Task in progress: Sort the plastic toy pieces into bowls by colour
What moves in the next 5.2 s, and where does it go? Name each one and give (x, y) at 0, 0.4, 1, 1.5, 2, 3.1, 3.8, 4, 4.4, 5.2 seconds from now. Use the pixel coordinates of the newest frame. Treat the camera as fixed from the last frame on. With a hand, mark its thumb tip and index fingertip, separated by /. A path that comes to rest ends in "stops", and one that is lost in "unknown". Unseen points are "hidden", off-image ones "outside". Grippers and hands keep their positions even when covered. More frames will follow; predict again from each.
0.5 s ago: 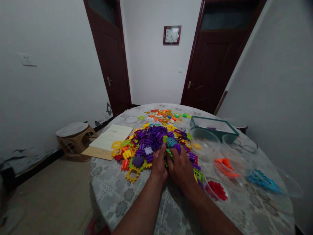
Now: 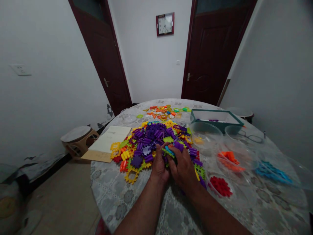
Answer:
handful of mixed gear pieces: (169, 153) (172, 150) (171, 150) (168, 151) (168, 152) (164, 150) (168, 152) (169, 153) (171, 154) (177, 158)
purple ridged block: hidden hidden hidden hidden hidden hidden (223, 149) (236, 142) (233, 138) hidden
left hand: (158, 144)/(167, 144) (167, 147)/(170, 145) (168, 147)/(168, 144) (165, 146)/(165, 143) (165, 145)/(166, 140) (159, 145)/(159, 141) (164, 147)/(164, 143) (166, 147)/(166, 145) (168, 149)/(167, 143) (175, 150)/(175, 148)
right hand: (170, 156)/(169, 149) (173, 153)/(172, 144) (170, 154)/(171, 143) (182, 148)/(178, 140) (186, 147)/(181, 139) (181, 148)/(177, 143) (229, 165)/(214, 161) (234, 156)/(223, 151) (234, 150)/(224, 149) (192, 152)/(185, 143)

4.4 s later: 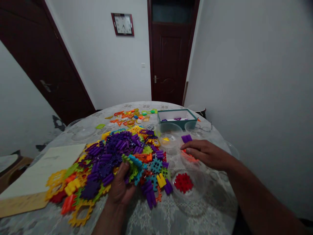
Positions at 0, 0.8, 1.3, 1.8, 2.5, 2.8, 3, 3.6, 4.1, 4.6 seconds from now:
handful of mixed gear pieces: (135, 168) (138, 173) (140, 172) (140, 173) (140, 172) (140, 172) (139, 172) (139, 173) (142, 175) (145, 176)
orange toothed frame piece: hidden hidden (175, 142) (199, 140) hidden hidden hidden hidden hidden hidden
clear bowl with red gears: (186, 182) (186, 182) (186, 182) (186, 182) (186, 177) (180, 167) (180, 167) (179, 163) (178, 167) (178, 167)
left hand: (131, 164)/(129, 157) (136, 165)/(137, 161) (137, 165)/(138, 158) (138, 165)/(139, 157) (138, 163)/(139, 157) (137, 164)/(138, 156) (137, 163)/(138, 155) (137, 164)/(139, 156) (139, 167)/(143, 160) (141, 166)/(142, 161)
right hand: (188, 149)/(181, 150) (151, 163)/(145, 154) (181, 141)/(177, 141) (202, 138)/(201, 140) (185, 157)/(185, 156) (185, 151)/(186, 151) (186, 151)/(187, 150) (184, 145)/(184, 144) (161, 173)/(154, 164) (162, 163)/(158, 162)

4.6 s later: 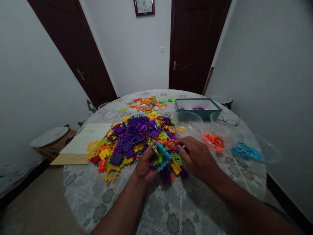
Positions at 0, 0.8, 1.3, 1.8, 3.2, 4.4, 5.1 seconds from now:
blue gear: hidden (164, 149) (198, 132) hidden hidden hidden hidden
right hand: (179, 146)/(175, 145) (179, 158)/(166, 151) (206, 134)/(202, 124) (248, 124)/(240, 121) (227, 124)/(221, 115) (223, 129)/(217, 123) (212, 137)/(205, 133)

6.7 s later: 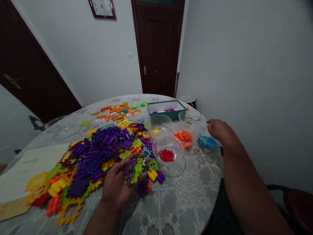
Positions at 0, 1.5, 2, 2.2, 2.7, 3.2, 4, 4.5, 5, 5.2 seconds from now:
handful of mixed gear pieces: (134, 170) (138, 165) (138, 165) (140, 166) (140, 167) (140, 169) (140, 172) (138, 170) (137, 169) (135, 170)
small purple piece: (129, 171) (163, 130) (154, 112) hidden hidden hidden hidden hidden hidden hidden
lime green gear piece: hidden hidden hidden hidden (138, 161) (187, 118) (183, 125) hidden hidden hidden
lime green gear piece: hidden hidden hidden hidden hidden hidden (139, 170) (178, 124) (185, 125) (185, 125)
left hand: (129, 163)/(135, 151) (137, 164)/(133, 151) (138, 165)/(135, 152) (139, 165)/(137, 153) (141, 168)/(137, 154) (141, 169)/(137, 152) (143, 170)/(140, 154) (137, 174)/(136, 151) (136, 164)/(133, 150) (137, 164)/(134, 150)
right hand: (209, 126)/(206, 124) (166, 130)/(165, 130) (157, 135)/(153, 130) (145, 172)/(136, 160) (149, 161)/(141, 155) (192, 119)/(190, 116) (149, 166)/(142, 162) (186, 123)/(182, 121) (170, 139)/(165, 135) (144, 182)/(138, 177)

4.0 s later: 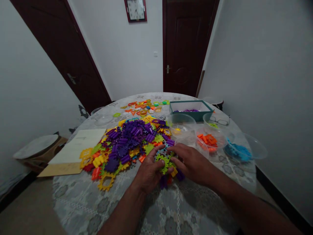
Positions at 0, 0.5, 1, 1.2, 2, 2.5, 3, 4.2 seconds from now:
lime green gear piece: (166, 160) (206, 124) (216, 125) (216, 125) hidden hidden hidden hidden
lime green ring gear: hidden (161, 163) (161, 162) (160, 166) (219, 118) (214, 125) (214, 125) hidden
grey ring gear: hidden hidden (158, 152) (158, 153) (162, 156) (163, 156) (167, 156) (161, 115)
left hand: (168, 162)/(164, 147) (161, 164)/(160, 144) (161, 155)/(157, 142) (162, 155)/(158, 142) (163, 153)/(161, 148) (162, 153)/(162, 146) (165, 155)/(163, 151) (161, 157)/(163, 158)
right hand: (173, 159)/(167, 154) (214, 124)/(210, 122) (197, 138)/(191, 133) (168, 172)/(163, 167) (226, 119)/(223, 117) (228, 117)/(223, 114) (175, 155)/(171, 153) (171, 103)/(168, 102)

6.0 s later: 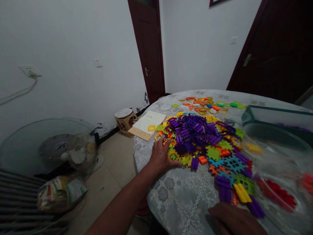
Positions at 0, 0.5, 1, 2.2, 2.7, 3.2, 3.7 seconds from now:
clump of yellow, red and purple pieces: (171, 148) (173, 146) hidden (178, 143) (180, 144) (186, 146) (186, 147)
left hand: (182, 167)/(172, 141) (179, 158)/(176, 142) unknown

